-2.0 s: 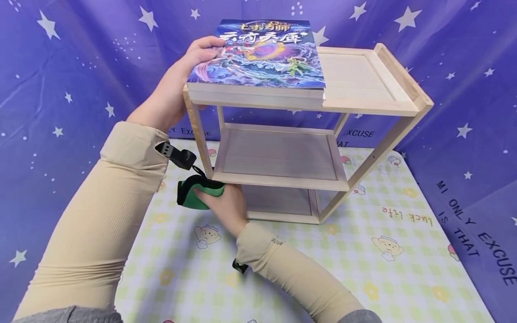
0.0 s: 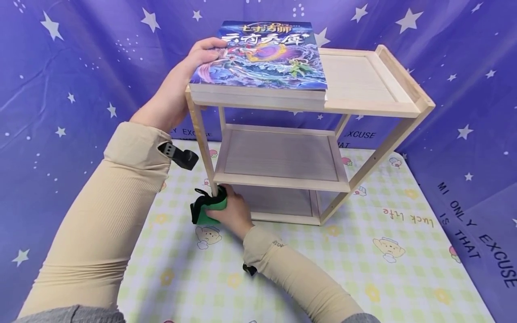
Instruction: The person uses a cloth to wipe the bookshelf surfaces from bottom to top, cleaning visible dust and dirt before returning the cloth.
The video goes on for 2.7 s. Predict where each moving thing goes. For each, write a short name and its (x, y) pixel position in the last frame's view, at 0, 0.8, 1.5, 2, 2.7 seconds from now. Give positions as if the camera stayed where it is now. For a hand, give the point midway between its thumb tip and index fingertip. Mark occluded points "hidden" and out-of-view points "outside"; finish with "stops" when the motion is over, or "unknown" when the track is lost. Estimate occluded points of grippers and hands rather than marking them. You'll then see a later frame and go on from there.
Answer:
green cloth with black trim: (208, 207) (210, 218) (225, 224) (251, 231) (275, 245)
right hand: (219, 198) (219, 205) (231, 212) (257, 218) (288, 231)

